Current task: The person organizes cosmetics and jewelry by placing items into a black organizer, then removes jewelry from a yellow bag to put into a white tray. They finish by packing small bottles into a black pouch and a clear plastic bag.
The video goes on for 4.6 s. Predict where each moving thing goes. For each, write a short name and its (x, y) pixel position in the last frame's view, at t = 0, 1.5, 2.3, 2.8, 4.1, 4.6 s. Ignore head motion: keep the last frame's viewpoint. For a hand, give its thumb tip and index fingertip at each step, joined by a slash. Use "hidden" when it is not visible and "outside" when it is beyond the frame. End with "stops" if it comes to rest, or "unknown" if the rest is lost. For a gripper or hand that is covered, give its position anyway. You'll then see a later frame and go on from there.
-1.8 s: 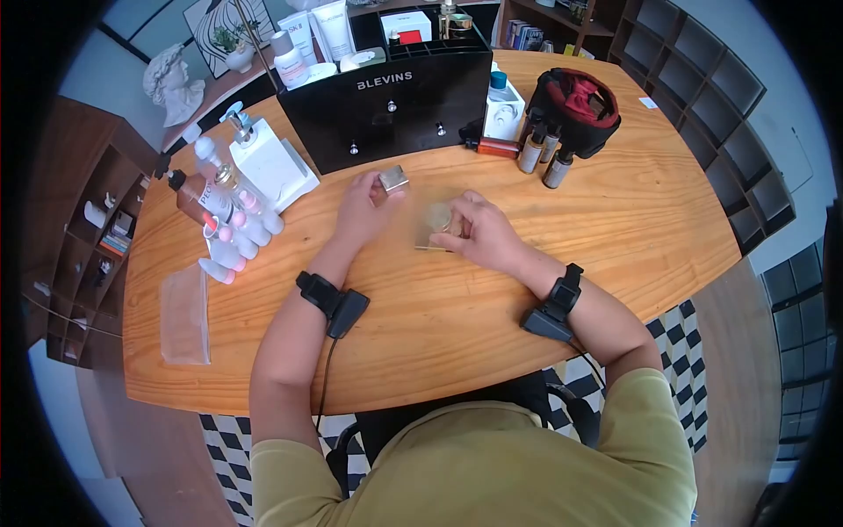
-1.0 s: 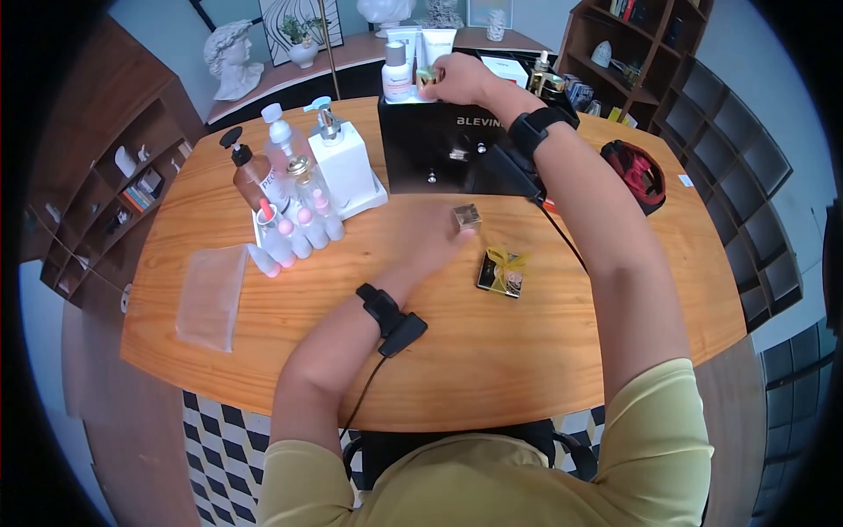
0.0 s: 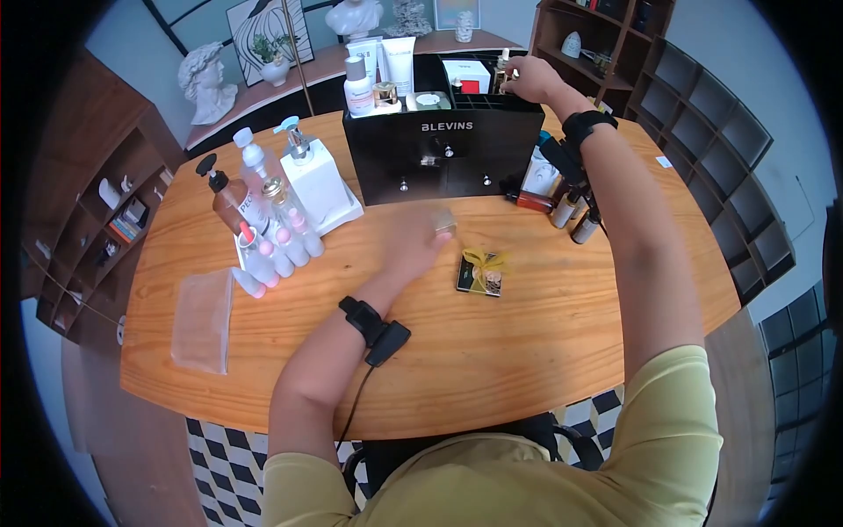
square bottle with metallic cap: (443, 223) (509, 69) hidden hidden hidden hidden
round jar with shiny silver lid: hidden (484, 268) (484, 268) (488, 275) (474, 243) (443, 234)
left hand: (448, 237)/(430, 216) (511, 84)/(504, 65) (484, 182)/(500, 172) (482, 302)/(481, 263) (483, 260)/(479, 237) (455, 245)/(445, 225)
right hand: (504, 83)/(510, 72) (521, 239)/(519, 258) (515, 248)/(514, 255) (508, 254)/(506, 255) (498, 274)/(505, 247) (495, 277)/(502, 261)

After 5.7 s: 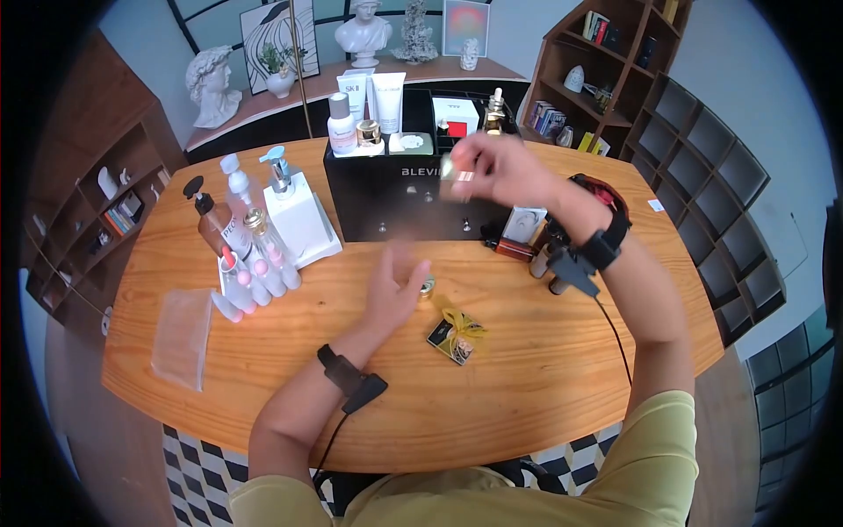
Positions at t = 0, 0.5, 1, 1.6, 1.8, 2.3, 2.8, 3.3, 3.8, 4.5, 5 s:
square bottle with metallic cap: (457, 171) (423, 258) (421, 256) (422, 255) (421, 256) (426, 264) (495, 122) hidden hidden hidden hidden
dark jar with pale green lid: hidden hidden hidden hidden hidden (527, 192) (513, 320) (516, 321) (525, 326) (501, 109) hidden
left hand: (425, 263)/(411, 242) (422, 269)/(412, 246) (425, 270)/(416, 249) (428, 270)/(418, 251) (425, 269)/(418, 250) (426, 269)/(415, 242) (497, 137)/(489, 108) (488, 131)/(488, 133) (531, 325)/(526, 310) (497, 121)/(499, 102) (501, 118)/(494, 114)
right hand: (458, 190)/(459, 162) (489, 133)/(497, 126) (489, 138)/(501, 135) (477, 139)/(495, 138) (477, 134)/(493, 134) (524, 186)/(535, 187) (512, 330)/(530, 325) (511, 334)/(531, 323) (523, 352)/(533, 316) (522, 348)/(528, 307) (521, 348)/(530, 308)

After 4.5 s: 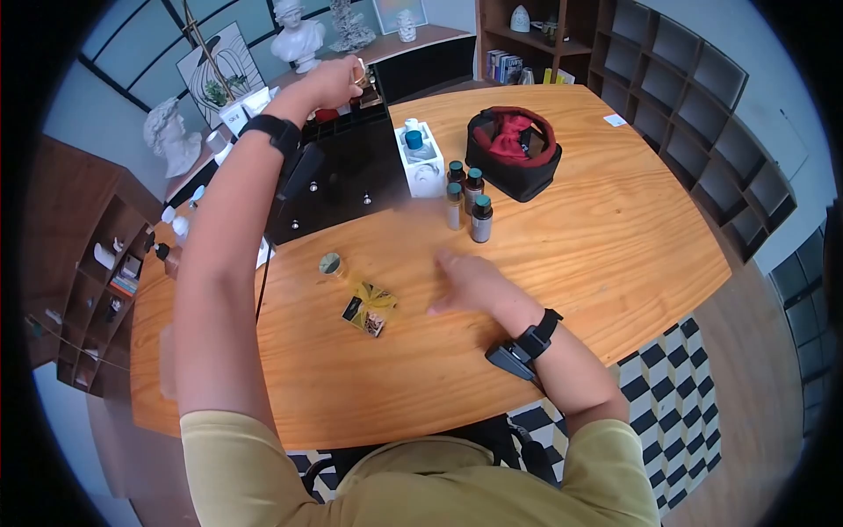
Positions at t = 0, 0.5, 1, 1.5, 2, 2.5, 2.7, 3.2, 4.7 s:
flat black patterned box: (367, 312) (367, 312) (367, 312) (367, 312) (370, 319) (362, 332) (361, 335) (362, 328) (349, 330)
sheer yellow ribbon: (374, 302) (374, 302) (374, 302) (374, 302) (371, 306) (369, 326) (370, 325) (354, 321) (374, 298)
left hand: (357, 91)/(356, 73) (362, 86)/(360, 84) (347, 83)/(346, 81) (342, 290)/(331, 252) (350, 318)/(347, 295) (356, 337)/(357, 326) (357, 335)/(356, 329) (307, 291)/(311, 289) (334, 318)/(330, 315)
right hand: (438, 310)/(441, 264) (436, 310)/(442, 265) (434, 310)/(437, 261) (430, 316)/(426, 267) (378, 335)/(364, 284) (379, 347)/(359, 305) (377, 350)/(366, 311) (374, 348)/(367, 303) (378, 305)/(375, 294)

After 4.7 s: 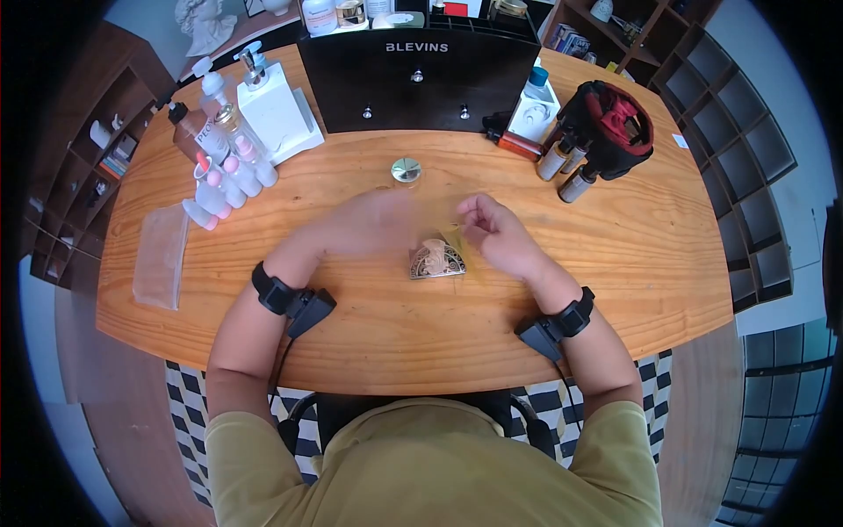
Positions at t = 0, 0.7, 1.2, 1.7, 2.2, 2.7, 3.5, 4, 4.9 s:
round jar with shiny silver lid: (406, 170) (406, 171) (422, 236) (429, 251) (430, 253) (432, 253) (437, 254) (439, 252) (432, 246)
sheer yellow ribbon: (454, 224) (462, 201) (465, 192) (468, 204) (465, 202) (469, 210) (464, 216) (461, 200) (446, 197)
left hand: (417, 236)/(408, 232) (408, 190)/(401, 154) (431, 261)/(417, 218) (426, 295)/(440, 218) (429, 288)/(439, 223) (421, 280)/(448, 233) (427, 279)/(463, 239) (401, 299)/(417, 235) (417, 320)/(406, 312)
right hand: (458, 234)/(458, 220) (481, 205)/(478, 185) (506, 172)/(503, 173) (489, 184)/(495, 177) (471, 204)/(475, 189) (464, 213)/(468, 202) (462, 228)/(459, 213) (480, 240)/(495, 200) (436, 293)/(443, 231)

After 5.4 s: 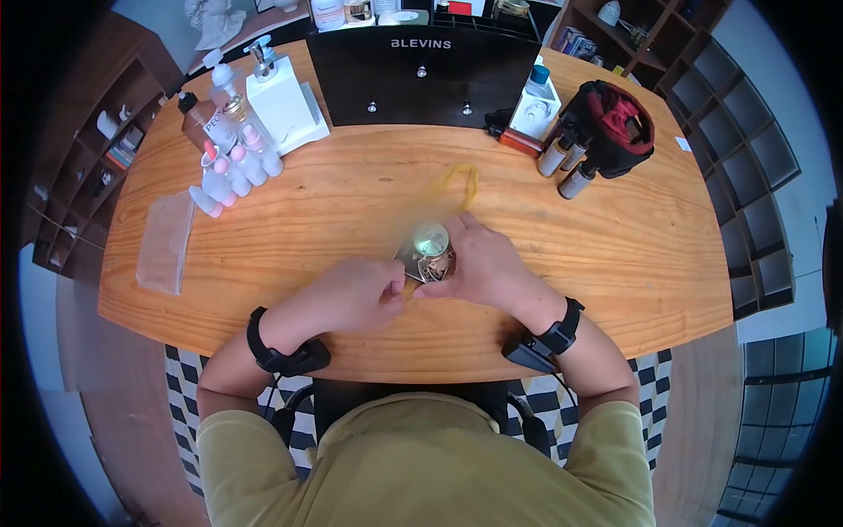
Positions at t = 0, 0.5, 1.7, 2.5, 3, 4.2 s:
round jar with shiny silver lid: (431, 240) (437, 263) (419, 270) (417, 267) (417, 266) hidden
flat black patterned box: (425, 258) (435, 279) (424, 282) stops
sheer yellow ribbon: (448, 194) (428, 212) (462, 331) (459, 255) (458, 250) (411, 273)
left hand: (401, 303)/(390, 291) (405, 333)/(406, 323) (350, 311)/(350, 299) (411, 292)/(429, 256) (411, 292)/(428, 253) (388, 249)/(402, 214)
right hand: (431, 290)/(440, 224) (465, 299)/(428, 252) (480, 296)/(491, 272) (474, 247)/(469, 248) (473, 227)/(455, 230) (406, 272)/(399, 265)

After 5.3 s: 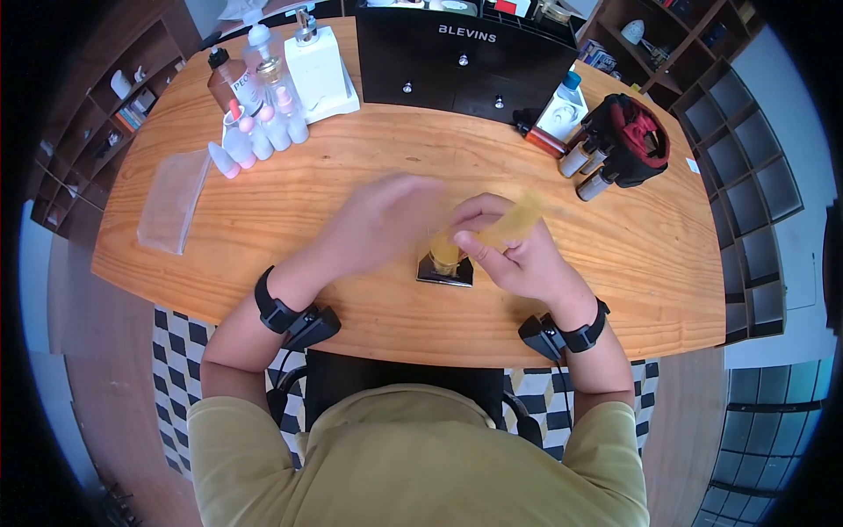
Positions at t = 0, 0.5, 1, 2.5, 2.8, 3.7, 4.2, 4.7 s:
sheer yellow ribbon: (487, 231) (483, 233) (478, 233) (471, 235) (469, 240) (460, 243) stops
left hand: (435, 218)/(438, 208) (428, 201)/(433, 220) (437, 260)/(445, 218) (435, 270)/(435, 235) (424, 255)/(444, 238) (413, 255)/(439, 245) (390, 250)/(435, 241) (381, 252)/(438, 235)
right hand: (457, 240)/(458, 241) (474, 254)/(471, 261) (483, 209)/(478, 249) (470, 214)/(483, 257) (471, 213)/(484, 254) (464, 233)/(478, 251) (467, 236)/(510, 243) (471, 244)/(517, 244)

